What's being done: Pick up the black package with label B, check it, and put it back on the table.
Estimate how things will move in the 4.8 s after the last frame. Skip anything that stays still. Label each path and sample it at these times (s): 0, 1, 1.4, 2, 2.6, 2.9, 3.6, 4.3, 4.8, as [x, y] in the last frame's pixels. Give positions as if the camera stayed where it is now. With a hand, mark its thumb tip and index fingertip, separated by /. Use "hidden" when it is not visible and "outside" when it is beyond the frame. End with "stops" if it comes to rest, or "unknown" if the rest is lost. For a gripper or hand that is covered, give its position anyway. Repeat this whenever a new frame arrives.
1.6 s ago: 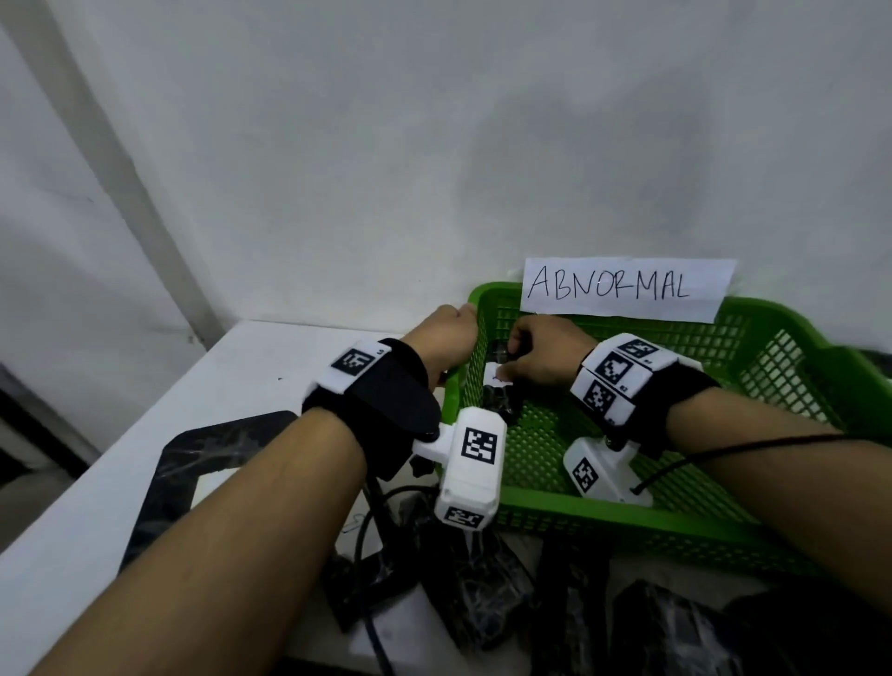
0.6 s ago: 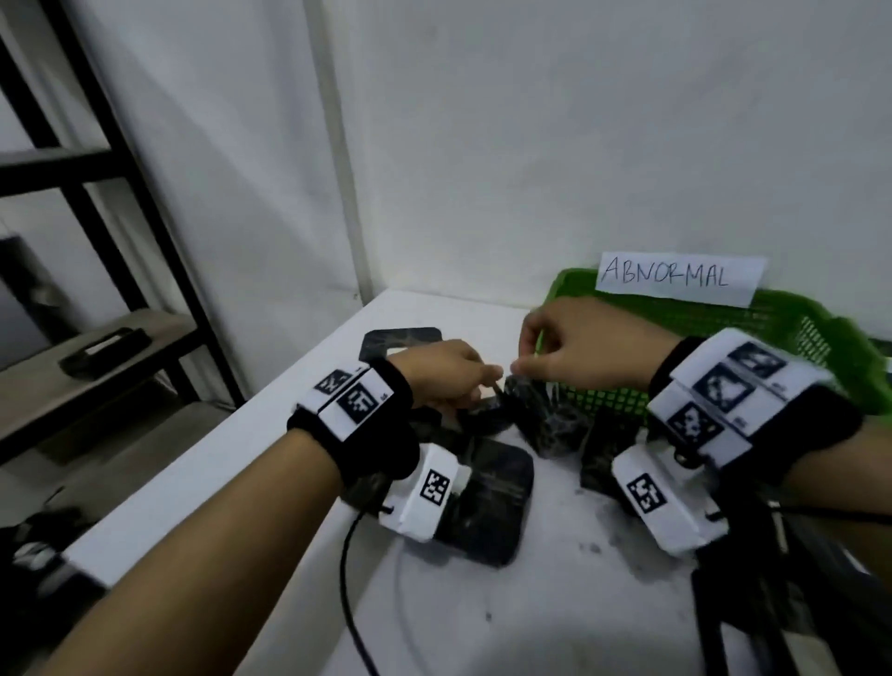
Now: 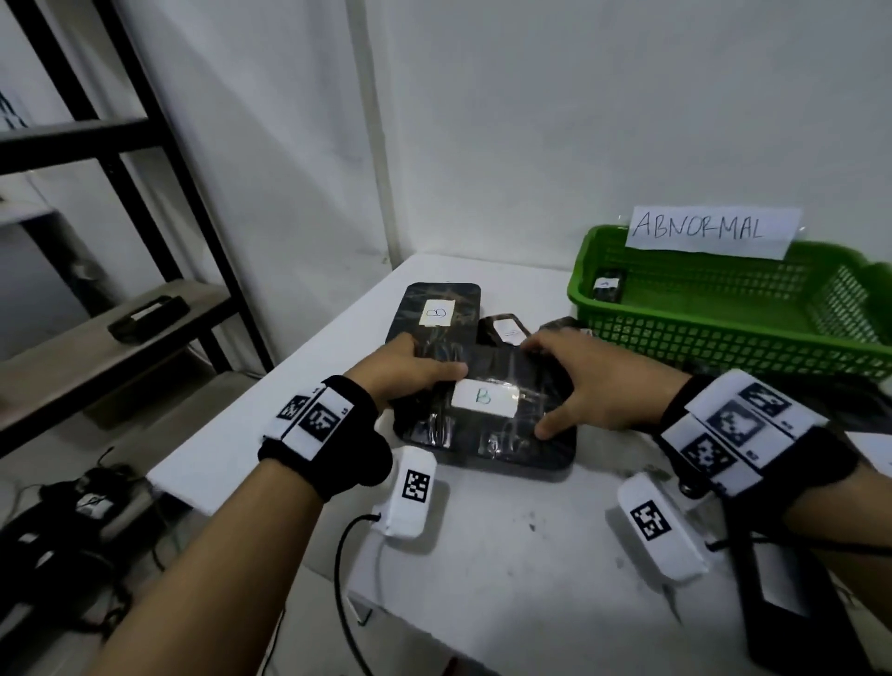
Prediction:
flat black package with label B: [485, 404] outside [842, 239] [798, 236] [808, 230] [821, 242] [803, 248] [792, 216] [806, 225]
left hand: [464, 366]/[442, 358] outside/[878, 197] [805, 211]/[781, 196] [785, 223]/[747, 197] [789, 211]/[752, 182] [776, 190]/[778, 196] [777, 210]/[753, 213] [751, 205]/[700, 147] [791, 215]/[726, 180]
right hand: [532, 440]/[519, 357] outside outside [848, 241]/[891, 202] [870, 227]/outside [891, 233]/outside [891, 225]/[859, 227] [891, 208]/[887, 190] [869, 248]/outside

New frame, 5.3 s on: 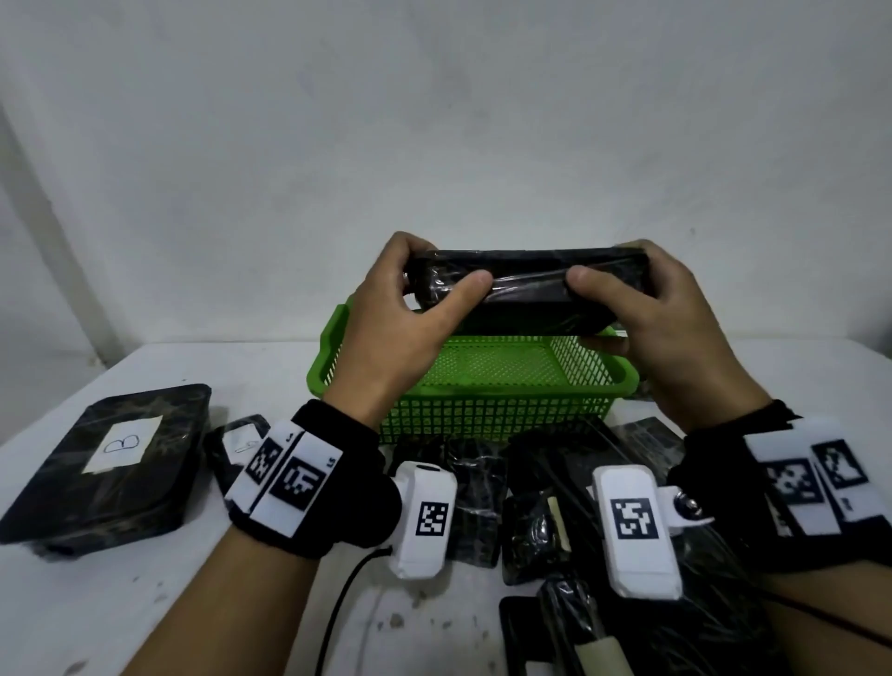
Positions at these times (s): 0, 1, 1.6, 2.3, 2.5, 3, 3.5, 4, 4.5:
flat black package with label B: [527, 290] [521, 291] [525, 287] [504, 298] [496, 270] [566, 274] [534, 276] [544, 282] [536, 290]
left hand: [487, 270]/[445, 269] [474, 318]/[442, 234] [489, 249]/[504, 246] [497, 249]/[497, 275] [489, 282]/[484, 260] [529, 327]/[529, 267] [453, 218]/[514, 240] [552, 329]/[523, 209] [577, 362]/[532, 217]
right hand: [571, 267]/[588, 267] [548, 302]/[598, 242] [536, 288]/[544, 234] [503, 344]/[509, 217] [529, 292]/[547, 194] [562, 269]/[563, 240] [519, 370]/[612, 179] [566, 257]/[593, 163] [539, 275]/[550, 203]

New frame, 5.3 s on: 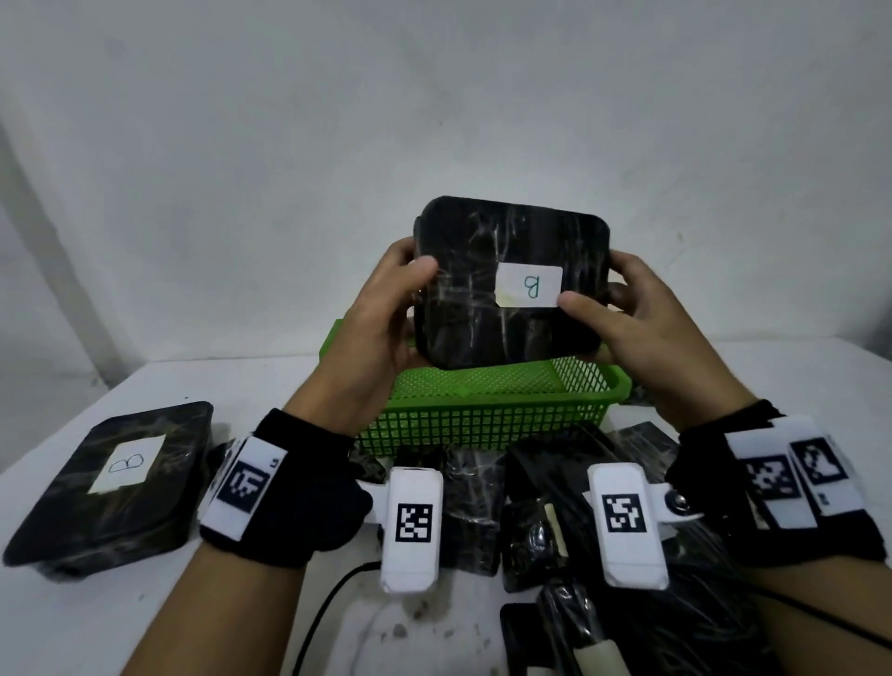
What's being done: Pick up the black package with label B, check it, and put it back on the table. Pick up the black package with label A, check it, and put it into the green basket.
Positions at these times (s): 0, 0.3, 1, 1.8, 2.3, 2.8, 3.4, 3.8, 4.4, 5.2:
flat black package with label B: [511, 283] [523, 318] [573, 305] [549, 283] [511, 287] [523, 300] [785, 302] [740, 357] [725, 354] [700, 363]
left hand: [435, 269]/[458, 249] [472, 276]/[495, 295] [546, 319]/[540, 289] [542, 368]/[517, 221] [528, 329]/[513, 221] [423, 244]/[448, 233] [750, 171]/[755, 193] unknown
right hand: [563, 291]/[584, 247] [571, 280]/[590, 226] [563, 302]/[596, 213] [550, 279]/[567, 191] [541, 271]/[561, 189] [579, 351]/[570, 264] [809, 325]/[821, 329] [755, 365]/[769, 369] [738, 362]/[768, 353] [499, 510]/[497, 428]

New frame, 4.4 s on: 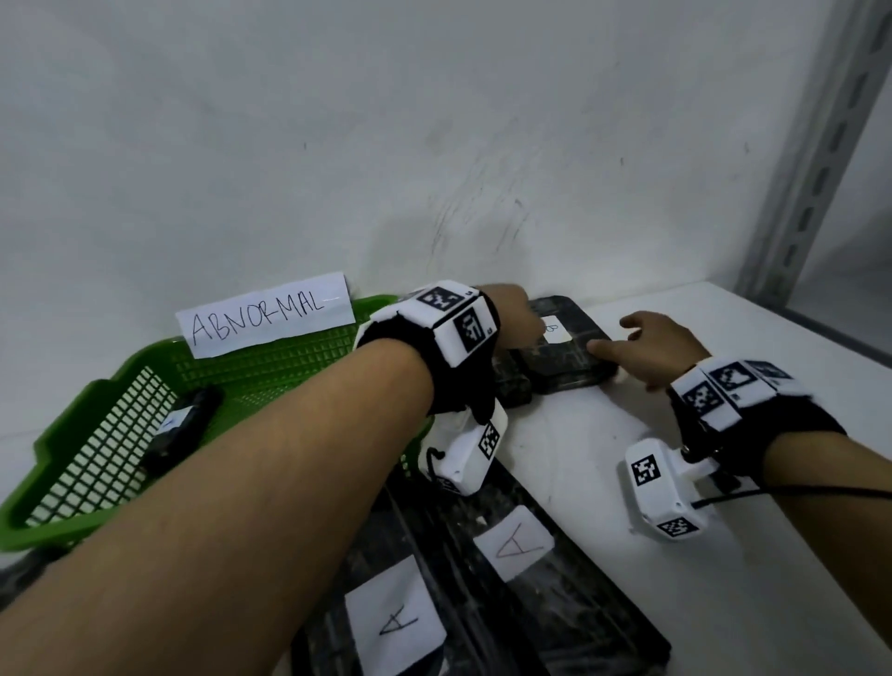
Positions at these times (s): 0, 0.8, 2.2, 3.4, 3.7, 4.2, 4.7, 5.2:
flat black package with label B: [560, 343] [409, 439] stops
boxy black package with label A: outside outside outside outside outside outside [106, 407] [11, 481]
left hand: [536, 321]/[517, 335] [176, 606]/[205, 528] [59, 392]/[128, 366] [68, 459]/[135, 366] [97, 448]/[126, 376] [77, 422]/[50, 335] [114, 439]/[107, 332] [95, 418]/[92, 379]
right hand: [586, 343]/[622, 322] outside/[231, 530] [19, 384]/[156, 385] [83, 431]/[130, 339] [89, 439]/[145, 344] [59, 381]/[125, 358] [221, 352]/[185, 380] [128, 419]/[190, 354]

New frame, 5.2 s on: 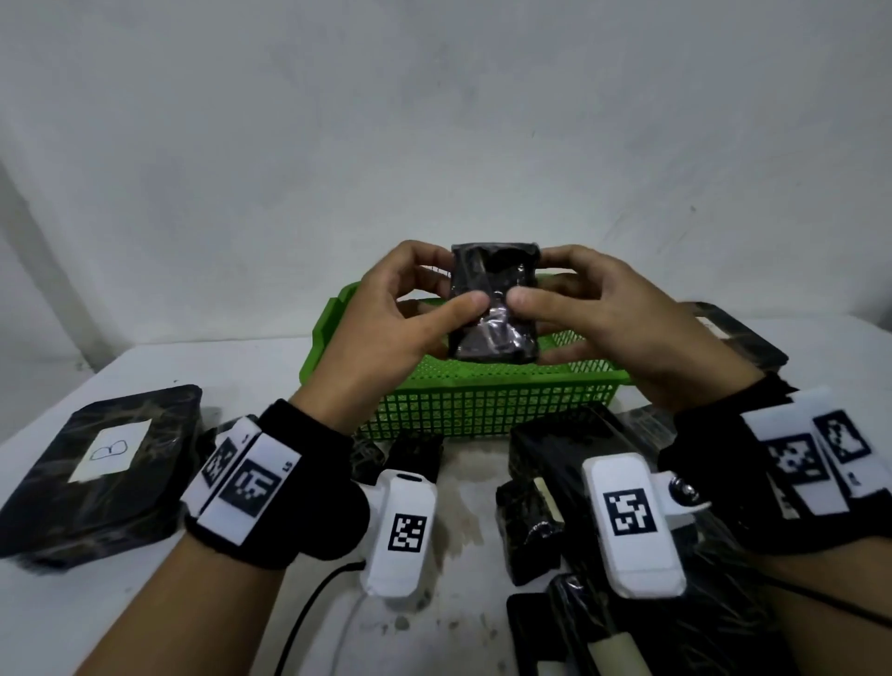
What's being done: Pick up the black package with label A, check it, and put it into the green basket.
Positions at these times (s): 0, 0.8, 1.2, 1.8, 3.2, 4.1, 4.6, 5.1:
boxy black package with label A: [495, 301] [497, 290] [541, 288] [510, 311] [520, 280] [525, 300] [550, 298] [542, 303]
left hand: [481, 289]/[462, 266] [479, 273]/[471, 258] [466, 273]/[493, 254] [474, 280]/[482, 241] [504, 331]/[489, 219] [498, 291]/[494, 294] [520, 322]/[505, 280] [515, 340]/[500, 264]
right hand: [508, 292]/[512, 265] [532, 263]/[500, 283] [529, 294]/[525, 277] [518, 287]/[497, 281] [547, 262]/[513, 257] [528, 306]/[538, 209] [548, 294]/[561, 247] [571, 230]/[517, 259]

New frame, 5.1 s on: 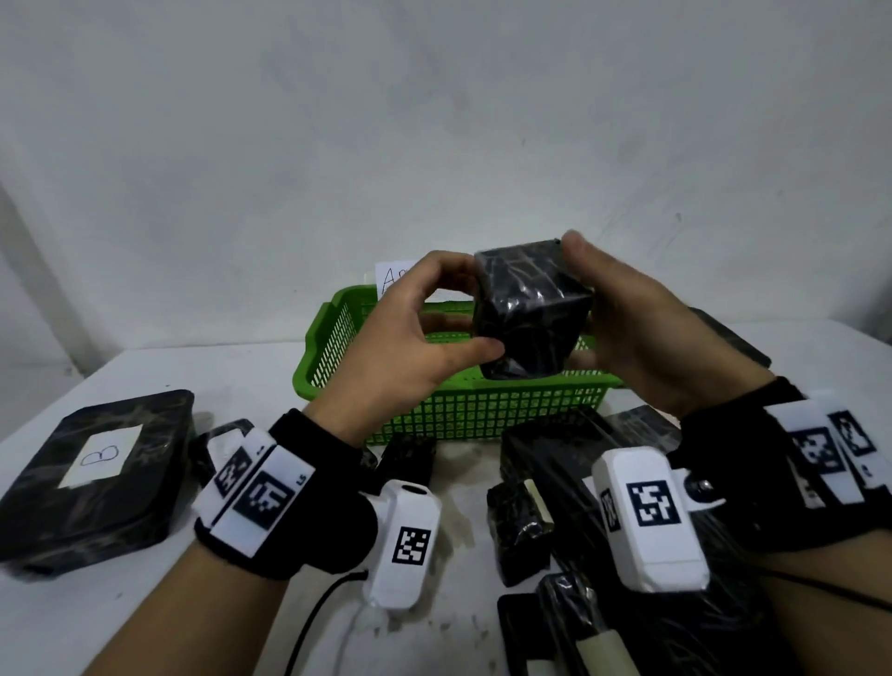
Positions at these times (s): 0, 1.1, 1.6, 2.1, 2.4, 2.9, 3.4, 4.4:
boxy black package with label A: [531, 308] [526, 295] [526, 302] [547, 284] [545, 284] [497, 305] [466, 286] [400, 326]
left hand: [505, 344]/[491, 270] [520, 316]/[497, 268] [504, 319]/[485, 269] [497, 330]/[503, 230] [504, 331]/[503, 246] [505, 329]/[481, 280] [446, 251]/[452, 289] [338, 262]/[342, 277]
right hand: [559, 238]/[507, 265] [524, 290]/[530, 243] [520, 310]/[535, 233] [540, 269]/[515, 251] [528, 285]/[528, 263] [535, 261]/[515, 281] [466, 354]/[496, 217] [395, 333]/[401, 306]

